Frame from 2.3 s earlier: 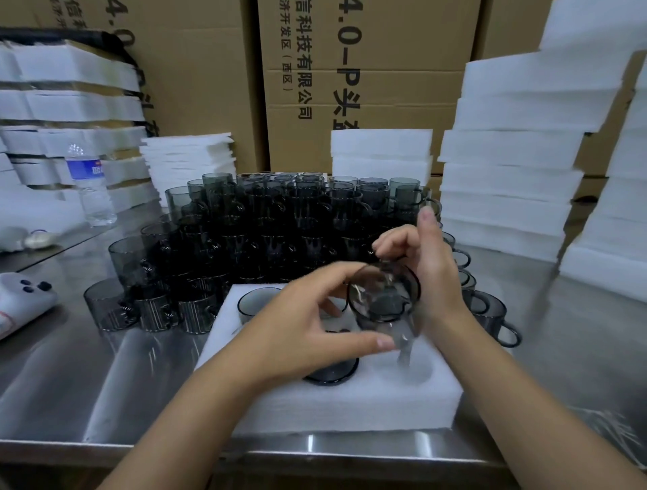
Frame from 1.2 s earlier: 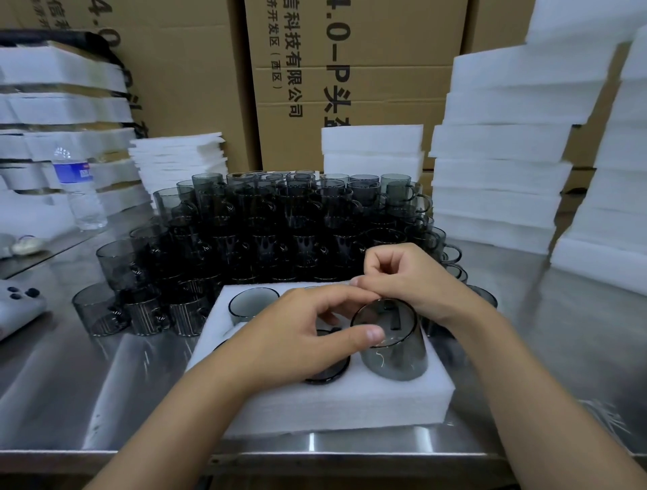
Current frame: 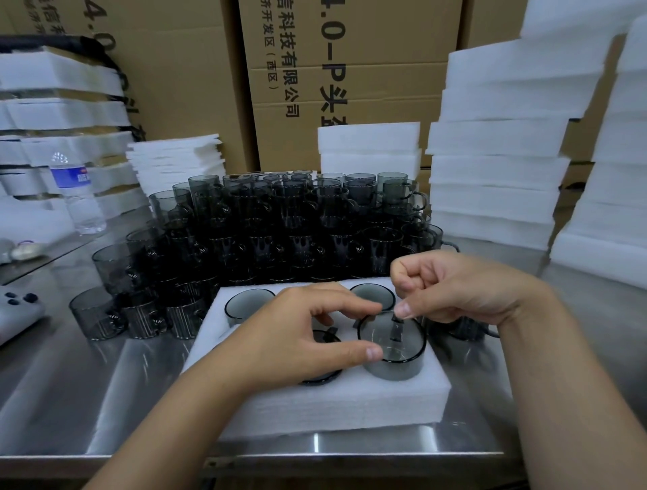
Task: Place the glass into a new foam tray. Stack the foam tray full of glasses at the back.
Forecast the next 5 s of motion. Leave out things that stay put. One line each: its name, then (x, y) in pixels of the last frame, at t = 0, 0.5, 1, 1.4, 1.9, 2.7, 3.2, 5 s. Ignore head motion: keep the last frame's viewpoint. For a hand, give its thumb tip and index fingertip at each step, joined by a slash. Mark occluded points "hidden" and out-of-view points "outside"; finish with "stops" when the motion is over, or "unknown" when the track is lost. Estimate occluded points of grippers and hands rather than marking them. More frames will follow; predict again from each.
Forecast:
smoky glass mug: (391, 346) (392, 353) (390, 354) (387, 348) (298, 144) stops
white foam tray: (317, 369) (317, 369) (317, 369) (317, 369) (305, 367) (250, 91) (241, 128) hidden
left hand: (386, 356)/(392, 311) (380, 358)/(387, 327) (380, 362)/(384, 329) (379, 361)/(385, 326) (244, 443)/(259, 357) (180, 113)/(193, 88) (203, 130)/(206, 117) unknown
right hand: (395, 319)/(417, 289) (393, 335)/(419, 304) (394, 336)/(419, 308) (369, 321)/(374, 315) (368, 406)/(367, 370) (312, 90)/(320, 74) (272, 127)/(292, 125) unknown

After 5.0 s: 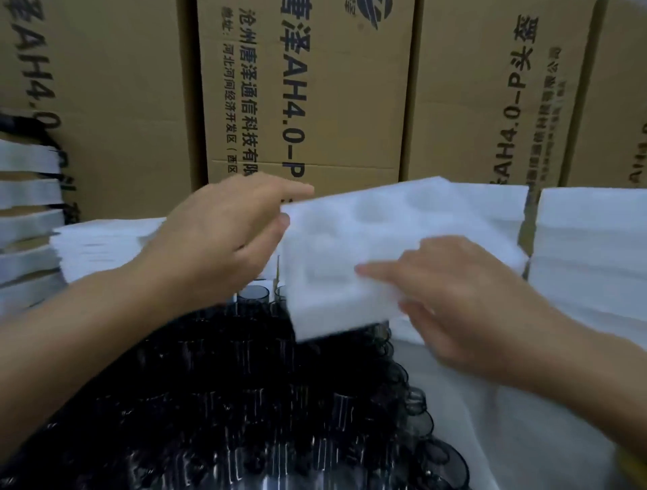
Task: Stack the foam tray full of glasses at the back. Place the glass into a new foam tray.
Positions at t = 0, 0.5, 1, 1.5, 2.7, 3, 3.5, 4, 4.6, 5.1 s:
smoky glass mug: hidden hidden hidden hidden (214, 426) (207, 456) (192, 453) (189, 475) (194, 471) outside

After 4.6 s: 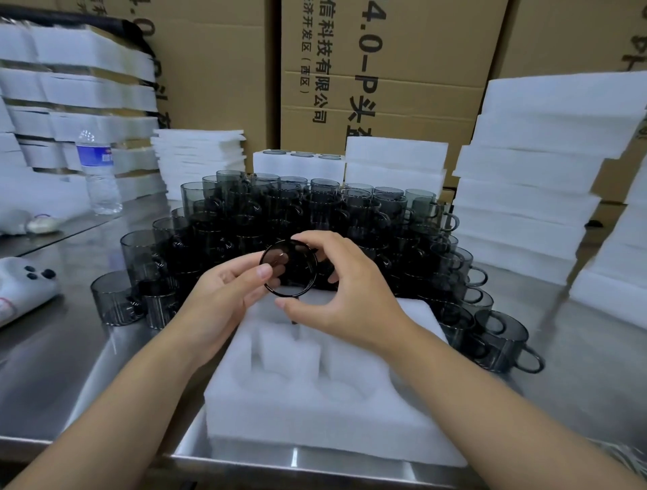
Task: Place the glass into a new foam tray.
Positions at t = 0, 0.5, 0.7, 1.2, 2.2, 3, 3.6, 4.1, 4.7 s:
smoky glass mug: (289, 270) (292, 286) (289, 289) (287, 286) (286, 290) (284, 298) (281, 305) stops
left hand: (264, 270)/(285, 254) (273, 270)/(282, 251) (271, 271)/(283, 252) (268, 267)/(278, 246) (281, 275)/(281, 249) (272, 285)/(288, 258) (281, 289)/(295, 276) (283, 310)/(301, 276) (287, 311)/(294, 309)
right hand: (276, 300)/(288, 239) (277, 298)/(290, 263) (281, 288)/(284, 260) (280, 278)/(289, 248) (280, 276)/(288, 257) (280, 286)/(290, 265) (284, 301)/(280, 273) (282, 317)/(278, 282) (306, 265)/(305, 257)

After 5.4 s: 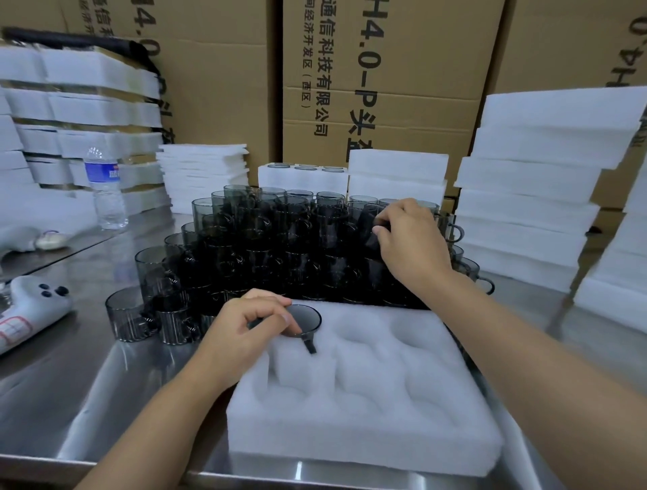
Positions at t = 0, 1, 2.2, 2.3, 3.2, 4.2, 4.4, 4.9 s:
smoky glass mug: (376, 228) (347, 244) (354, 265) (355, 266) (364, 303) (360, 316) (359, 321) (357, 325)
left hand: (285, 317)/(302, 334) (328, 262)/(313, 234) (336, 265)/(342, 246) (338, 269)/(342, 247) (350, 306)/(358, 282) (348, 322)/(360, 295) (350, 323)/(359, 299) (350, 336)/(356, 302)
right hand: (378, 220)/(379, 216) (346, 265)/(344, 261) (376, 268)/(361, 243) (374, 269)/(361, 243) (366, 265)/(365, 287) (355, 282)/(361, 301) (353, 290)/(363, 307) (351, 302)/(353, 311)

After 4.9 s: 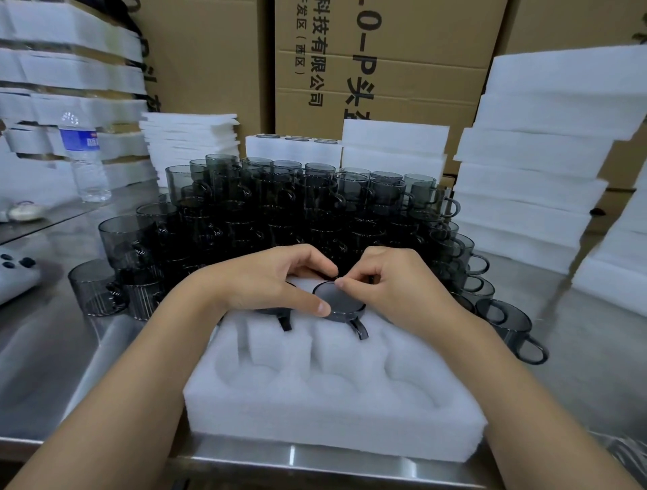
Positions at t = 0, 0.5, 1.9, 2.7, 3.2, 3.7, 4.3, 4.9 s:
smoky glass mug: hidden hidden (384, 247) (338, 228) (339, 233) stops
left hand: (329, 313)/(340, 277) (328, 316)/(340, 289) (329, 314)/(345, 286) (326, 247)/(336, 263) (326, 252)/(337, 253) (330, 255)/(335, 251) (334, 267)/(331, 221) (325, 258)/(328, 223)
right hand: (334, 278)/(336, 288) (332, 279)/(331, 285) (385, 246)/(386, 261) (360, 265)/(370, 269) (350, 282)/(352, 282) (345, 283)/(345, 285) (349, 286)/(352, 289) (348, 283)/(354, 284)

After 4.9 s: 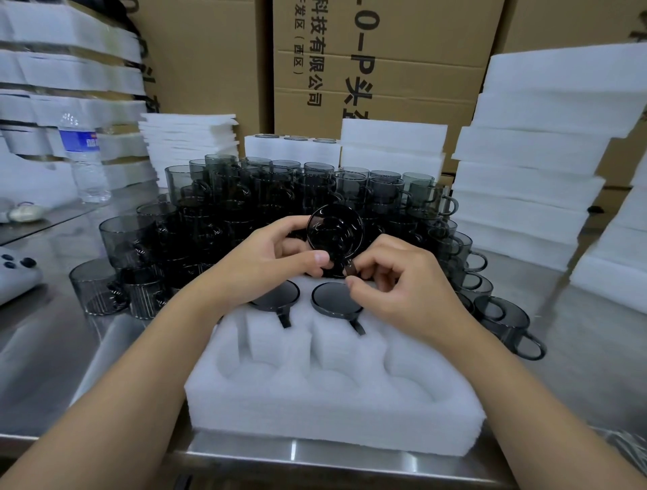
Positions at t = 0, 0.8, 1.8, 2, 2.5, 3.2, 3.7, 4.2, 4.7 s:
smoky glass mug: (336, 233) (380, 244) (405, 291) (405, 293) (404, 295) (405, 301) (403, 305) hidden hidden
left hand: (324, 256)/(327, 221) (329, 274)/(344, 238) (309, 265)/(323, 270) (297, 268)/(319, 276) stops
right hand: (347, 280)/(353, 282) (367, 260)/(372, 221) (405, 313)/(377, 268) (406, 312)/(376, 270) (402, 306)/(384, 274) (411, 322)/(384, 274) (407, 336)/(381, 291) (347, 321)/(354, 256) (331, 347)/(354, 268)

